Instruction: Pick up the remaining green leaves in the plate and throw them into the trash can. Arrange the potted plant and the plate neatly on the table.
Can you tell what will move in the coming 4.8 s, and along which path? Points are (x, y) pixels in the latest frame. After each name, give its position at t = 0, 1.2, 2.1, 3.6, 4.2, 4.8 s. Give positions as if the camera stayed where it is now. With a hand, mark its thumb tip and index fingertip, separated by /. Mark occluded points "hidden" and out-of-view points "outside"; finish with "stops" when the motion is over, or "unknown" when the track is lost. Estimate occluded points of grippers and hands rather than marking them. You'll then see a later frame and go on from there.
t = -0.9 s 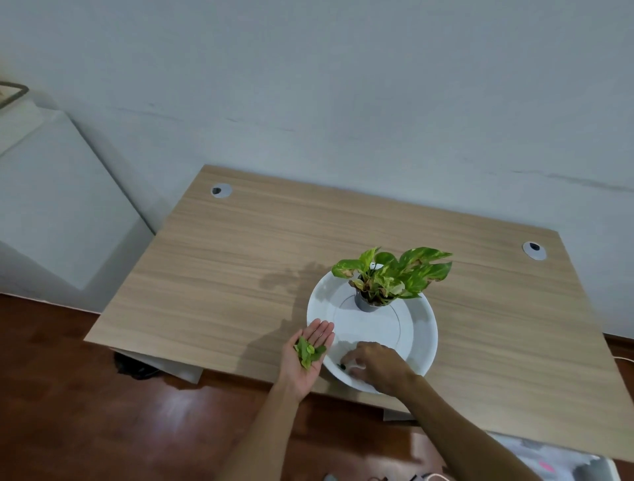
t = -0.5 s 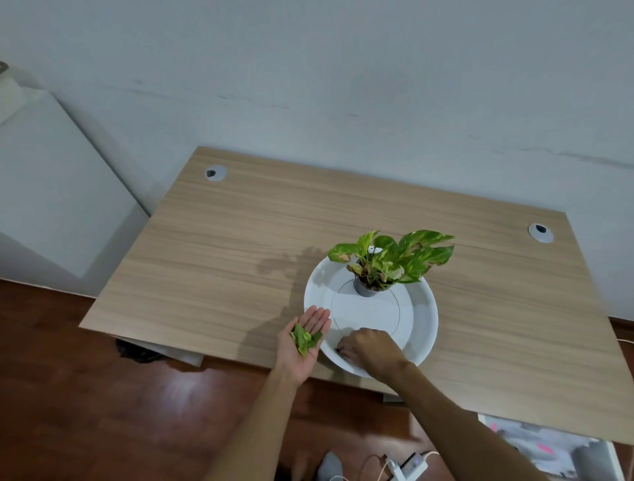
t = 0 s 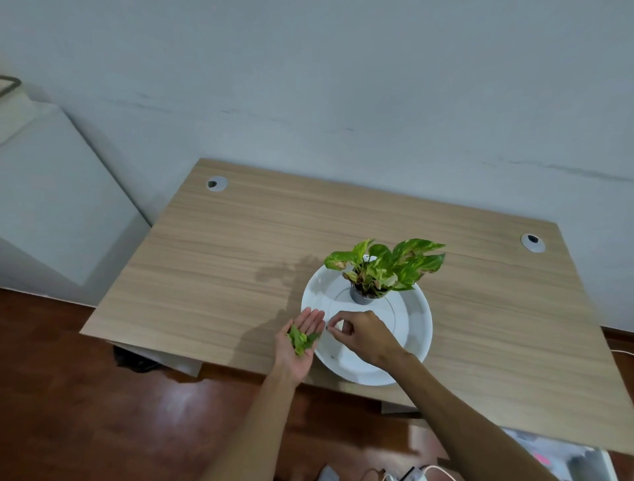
bunch of green leaves: (301, 340) (210, 360) (105, 329) (151, 338) (151, 338) hidden
left hand: (296, 322)/(315, 313) (185, 344)/(200, 327) (55, 305)/(69, 289) (84, 322)/(101, 326) (78, 303)/(89, 306) (95, 244)/(95, 233)
right hand: (330, 329)/(332, 329) (241, 329)/(248, 307) (125, 286)/(141, 259) (130, 288)/(140, 258) (129, 290)/(140, 262) (136, 229)/(161, 211)

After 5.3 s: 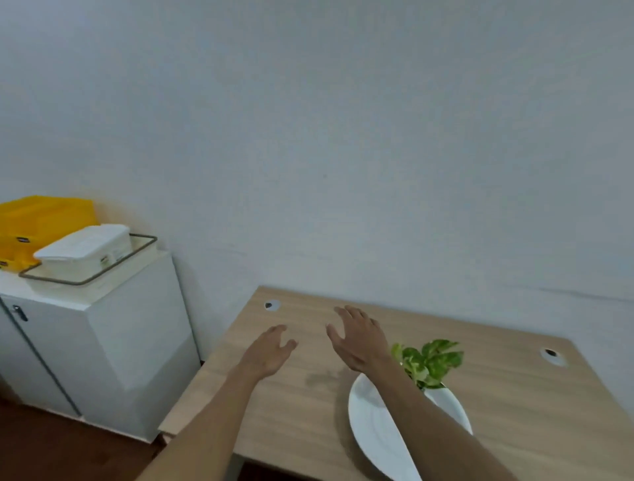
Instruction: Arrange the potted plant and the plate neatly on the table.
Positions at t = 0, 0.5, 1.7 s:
left hand: (296, 338)/(286, 325) (368, 421)/(352, 400) (338, 430)/(331, 405)
right hand: (328, 324)/(336, 306) (459, 429)/(458, 402) (486, 465)/(493, 444)

